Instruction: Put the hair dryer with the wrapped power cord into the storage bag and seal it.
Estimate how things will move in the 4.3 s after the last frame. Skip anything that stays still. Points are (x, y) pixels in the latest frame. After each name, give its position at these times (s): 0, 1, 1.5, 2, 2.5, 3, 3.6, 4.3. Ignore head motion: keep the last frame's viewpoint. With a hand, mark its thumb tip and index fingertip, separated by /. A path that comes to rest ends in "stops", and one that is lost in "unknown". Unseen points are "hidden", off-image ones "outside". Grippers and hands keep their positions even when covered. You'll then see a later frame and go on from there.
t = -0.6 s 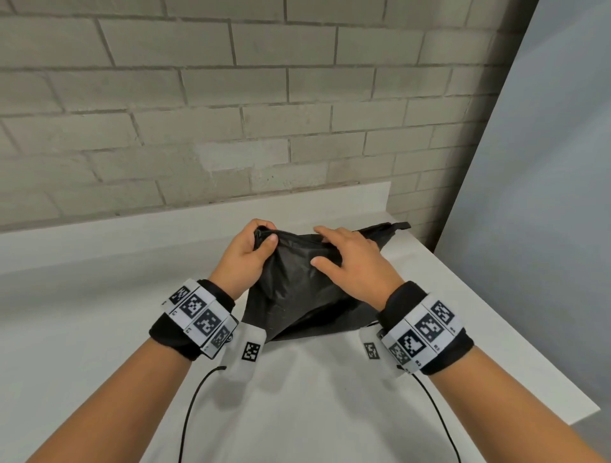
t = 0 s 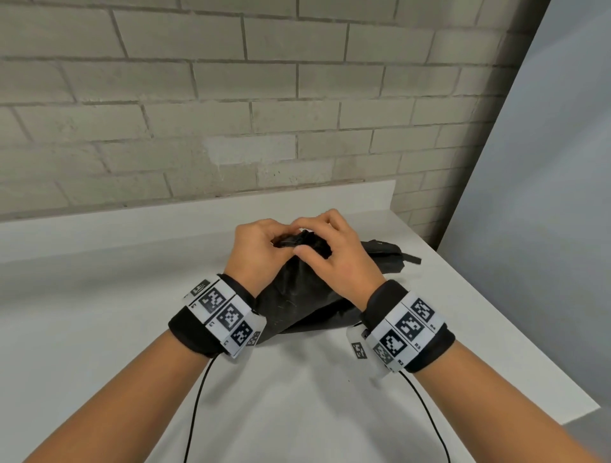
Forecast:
black zippered storage bag: (315, 285) (316, 291) (314, 284) (315, 279) (337, 267) (362, 250) (356, 237) (355, 243)
left hand: (297, 243)/(300, 226) (300, 245)/(298, 240) (246, 236)/(267, 233) (281, 261)/(282, 217) (268, 242)/(295, 236) (299, 222)/(308, 215) (299, 214)/(301, 202) (298, 228)/(295, 219)
right hand: (294, 245)/(289, 226) (310, 229)/(307, 232) (431, 244)/(423, 238) (384, 264)/(387, 263) (411, 210)/(406, 211) (424, 204)/(413, 211) (396, 196)/(391, 201) (392, 213)/(382, 202)

